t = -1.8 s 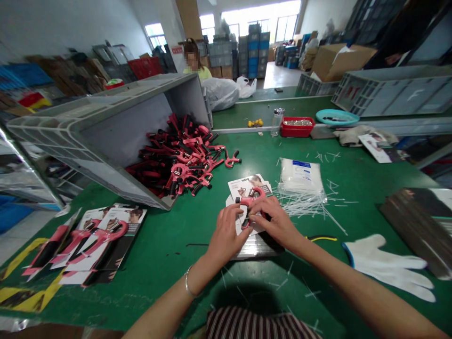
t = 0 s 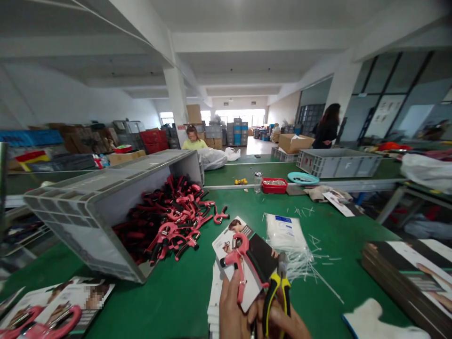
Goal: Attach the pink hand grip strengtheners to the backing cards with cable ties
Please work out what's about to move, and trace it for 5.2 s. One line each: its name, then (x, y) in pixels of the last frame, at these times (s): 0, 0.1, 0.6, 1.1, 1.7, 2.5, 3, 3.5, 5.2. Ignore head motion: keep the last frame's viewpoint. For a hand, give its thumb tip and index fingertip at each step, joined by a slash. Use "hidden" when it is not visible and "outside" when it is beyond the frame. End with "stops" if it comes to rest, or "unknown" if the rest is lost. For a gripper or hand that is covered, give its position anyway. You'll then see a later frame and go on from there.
backing card with pink hand grip attached: (244, 262) (248, 263) (237, 264) (242, 261) (243, 267) (216, 242) (116, 328) outside outside
yellow and black cutting pliers: (279, 285) (284, 294) (275, 299) (280, 281) (268, 285) (248, 292) (279, 311) (306, 327) (306, 327)
large grey plastic crate: (124, 209) (124, 209) (124, 209) (124, 209) (124, 209) (124, 209) (124, 209) (125, 207) (179, 222)
left hand: (242, 269)/(244, 267) (241, 270)/(240, 262) (230, 279)/(226, 266) (237, 278)/(231, 260) (235, 273)/(232, 262) (222, 266)/(216, 262) outside/(94, 332) (141, 261)/(109, 251) (152, 276)/(144, 257)
right hand: (275, 311)/(260, 294) (279, 314)/(263, 304) (284, 314)/(272, 310) (275, 297)/(287, 299) (277, 306)/(282, 306) (253, 297)/(247, 283) unknown

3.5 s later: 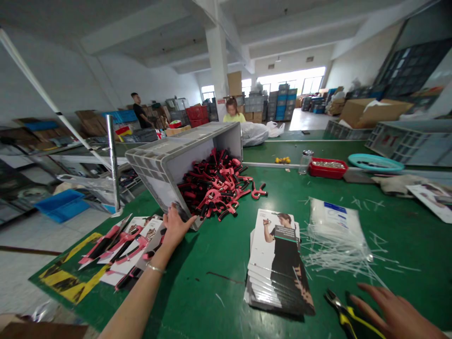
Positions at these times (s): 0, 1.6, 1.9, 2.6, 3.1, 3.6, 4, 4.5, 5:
large grey plastic crate: (187, 169) (228, 190) (222, 179) (205, 168) (193, 160) stops
pile of pink hand grips: (215, 186) hidden (226, 235) (228, 195) stops
white and black printed backing card: (277, 249) (277, 249) (277, 249) (277, 249) (277, 249) (277, 249) (277, 249) (277, 249) (263, 241)
white cable tie: hidden hidden hidden hidden hidden (331, 229) (327, 250) (290, 283) (303, 244)
left hand: (196, 215)/(175, 203) (203, 229)/(198, 213) (194, 213)/(187, 196) unknown
right hand: (359, 303)/(355, 292) (282, 202)/(272, 192) (263, 194)/(257, 188) (323, 225)/(317, 223) (326, 257)/(323, 258) (333, 229)/(330, 232) (325, 234)/(322, 239) (288, 277)/(284, 283) (304, 239)/(302, 245)

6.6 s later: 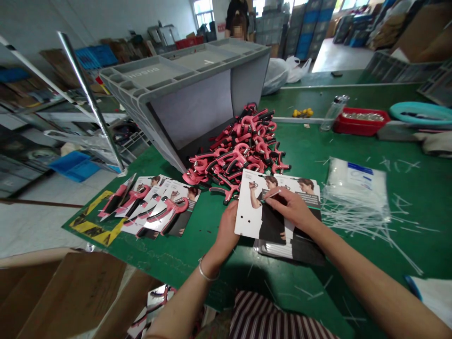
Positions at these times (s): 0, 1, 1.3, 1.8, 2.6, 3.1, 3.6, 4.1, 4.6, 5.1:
white and black printed backing card: (261, 207) (259, 204) (257, 205) (270, 204) (262, 203) (280, 215) (282, 216) (284, 211) (278, 213) (278, 213)
white cable tie: hidden hidden hidden hidden hidden (345, 216) (365, 209) (320, 173) (278, 180) (273, 185)
left hand: (250, 216)/(254, 214) (238, 194)/(253, 201) (251, 206)/(248, 192) (261, 207)/(260, 194) (258, 207)/(255, 194) (260, 211)/(259, 206) (266, 209)/(263, 202) (258, 201)/(260, 192) (260, 199)/(262, 192) (261, 200)/(258, 196)
right hand: (269, 200)/(266, 200) (265, 205)/(260, 205) (270, 199)/(267, 201) (257, 238)/(246, 231) (357, 245)/(346, 237) (346, 219)/(344, 222) (374, 201)/(365, 206) (318, 178)/(318, 179) (282, 181)/(281, 179) (273, 187)/(272, 189)

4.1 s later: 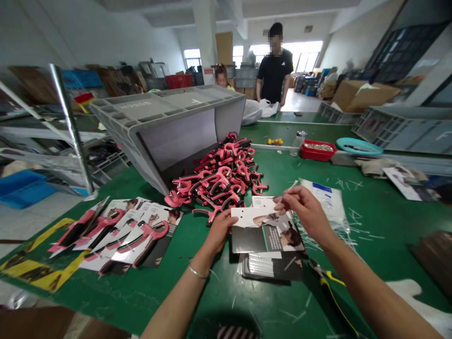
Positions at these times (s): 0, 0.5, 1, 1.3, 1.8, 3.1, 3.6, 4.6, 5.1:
white and black printed backing card: (263, 229) (256, 230) (256, 230) (256, 230) (258, 232) (269, 229) (273, 228) (281, 227) (281, 227)
pink and black hand grip: hidden hidden hidden hidden hidden (232, 219) (234, 219) (264, 227) (266, 227)
white cable tie: (286, 193) (255, 199) (251, 205) (249, 209) hidden hidden hidden hidden hidden
left hand: (239, 220)/(241, 212) (241, 219)/(242, 211) (242, 219)/(239, 215) (236, 239)/(240, 234) (244, 224)/(245, 217) (250, 241)/(247, 240) (232, 200)/(231, 201) (255, 214)/(256, 213) (269, 219)/(271, 220)
right hand: (285, 197)/(286, 198) (258, 200)/(258, 199) (251, 206)/(251, 208) (251, 211)/(249, 211) (251, 211)/(245, 214) (277, 204)/(271, 203) (291, 224)/(285, 218) (282, 238)/(281, 235) (273, 224)/(271, 228)

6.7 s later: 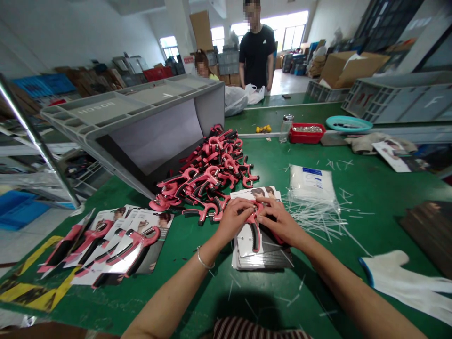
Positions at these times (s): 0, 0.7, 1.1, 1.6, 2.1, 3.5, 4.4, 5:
yellow and black cutting pliers: (348, 274) (348, 274) (348, 274) (348, 274) (348, 274) (348, 274) (348, 274) (323, 267)
pink and black hand grip: (254, 220) (253, 221) (255, 209) (253, 214) (252, 217) (261, 216) (254, 214) (260, 214)
left hand: (255, 209)/(257, 209) (254, 206)/(254, 208) (270, 237)/(270, 236) (247, 237)/(248, 234) (244, 237)/(249, 238) (260, 234)/(260, 233) (253, 237)/(252, 229) (250, 223)/(239, 215)
right hand: (259, 218)/(257, 220) (257, 211)/(255, 212) (257, 208)/(253, 201) (261, 233)/(260, 237) (260, 234)/(257, 239) (266, 233)/(265, 236) (263, 233)/(263, 235) (335, 289)/(334, 261)

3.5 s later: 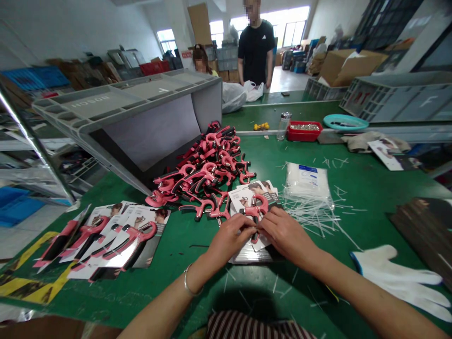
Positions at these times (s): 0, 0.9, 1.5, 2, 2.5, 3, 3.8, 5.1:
yellow and black cutting pliers: (332, 288) (332, 288) (315, 261) (325, 255) (284, 223) (279, 220) (267, 228) (301, 279)
white and black printed backing card: (254, 217) (254, 217) (255, 211) (259, 219) (257, 220) (256, 220) (231, 189) (126, 243)
pink and black hand grip: (256, 211) (249, 210) (255, 210) (257, 215) (256, 214) (254, 213) (231, 189) (126, 248)
left hand: (254, 229)/(254, 228) (248, 232)/(247, 224) (245, 219)/(235, 211) (247, 216)/(239, 201) unknown
right hand: (260, 228)/(259, 231) (257, 228)/(257, 230) (326, 282)/(326, 255) (325, 270)/(310, 248) (300, 216)/(272, 205) (297, 220)/(269, 209) (270, 234)/(262, 209) (322, 229)/(324, 232)

